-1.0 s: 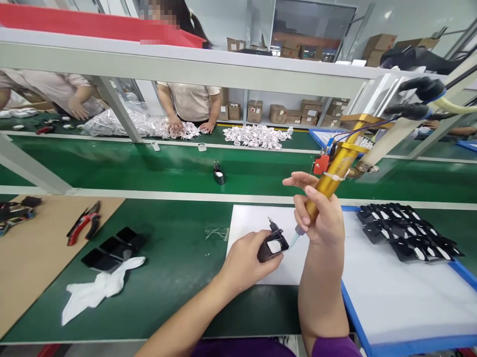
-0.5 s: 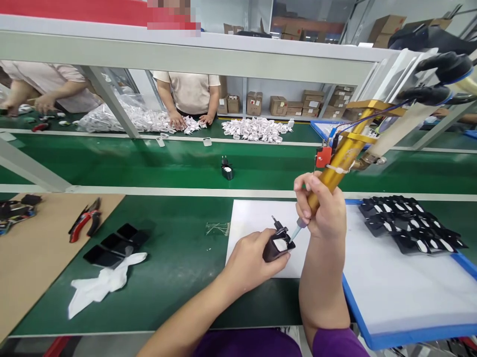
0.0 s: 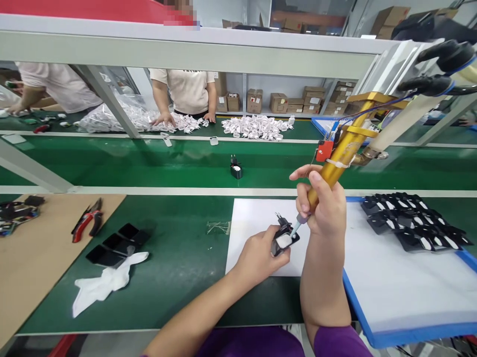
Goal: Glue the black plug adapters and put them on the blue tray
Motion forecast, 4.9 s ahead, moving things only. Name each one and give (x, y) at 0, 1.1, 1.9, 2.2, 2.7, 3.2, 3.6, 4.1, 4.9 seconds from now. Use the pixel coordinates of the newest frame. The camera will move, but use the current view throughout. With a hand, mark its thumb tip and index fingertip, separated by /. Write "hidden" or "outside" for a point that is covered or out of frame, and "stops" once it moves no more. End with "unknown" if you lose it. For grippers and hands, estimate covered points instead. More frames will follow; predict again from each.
gold glue dispenser: (340, 161) (342, 156) (335, 157) (334, 158) (331, 160) (331, 164) (334, 163) stops
black plug adapter: (284, 239) (275, 218) stops
black plug adapter: (236, 170) (236, 170) (241, 220) (240, 240) (235, 240) (263, 237) (277, 240) (283, 239) (268, 233)
left hand: (284, 251)/(284, 232) (266, 199)/(261, 191) (237, 237)/(252, 221) (249, 259)/(255, 225) (246, 244)/(247, 234) (266, 255)/(264, 238) (276, 256)/(273, 236) (282, 252)/(276, 237) (273, 247)/(268, 232)
right hand: (311, 172)/(301, 174) (322, 163)/(313, 165) (316, 169)/(308, 162) (317, 168)/(309, 165) (314, 173)/(301, 163) (304, 177)/(292, 174) (307, 175)/(299, 187) (308, 173)/(294, 172) (318, 169)/(299, 169)

